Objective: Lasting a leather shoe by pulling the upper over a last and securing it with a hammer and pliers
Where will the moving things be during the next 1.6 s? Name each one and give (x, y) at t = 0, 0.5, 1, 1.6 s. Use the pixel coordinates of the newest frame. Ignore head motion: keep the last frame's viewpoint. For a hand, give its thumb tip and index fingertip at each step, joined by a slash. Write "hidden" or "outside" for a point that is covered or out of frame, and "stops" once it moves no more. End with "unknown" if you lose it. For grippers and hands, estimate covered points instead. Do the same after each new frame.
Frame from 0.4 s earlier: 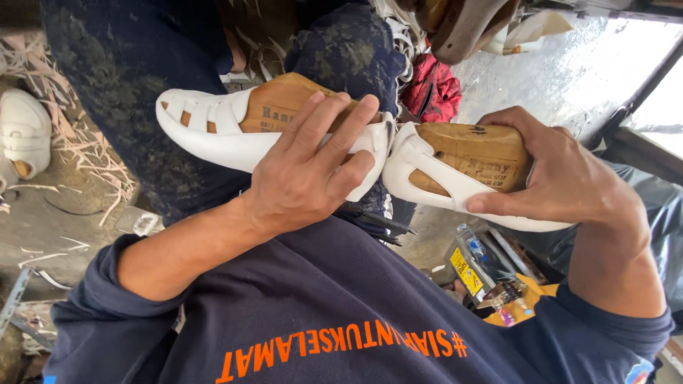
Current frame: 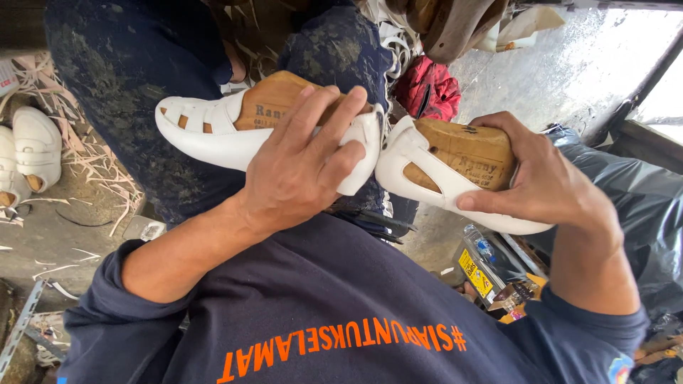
white leather shoe on wooden last: (459, 174) (429, 191) (440, 186) (462, 169)
right hand: (461, 206)/(475, 129) (432, 213)/(448, 163) (442, 212)/(462, 151) (464, 198)/(482, 124)

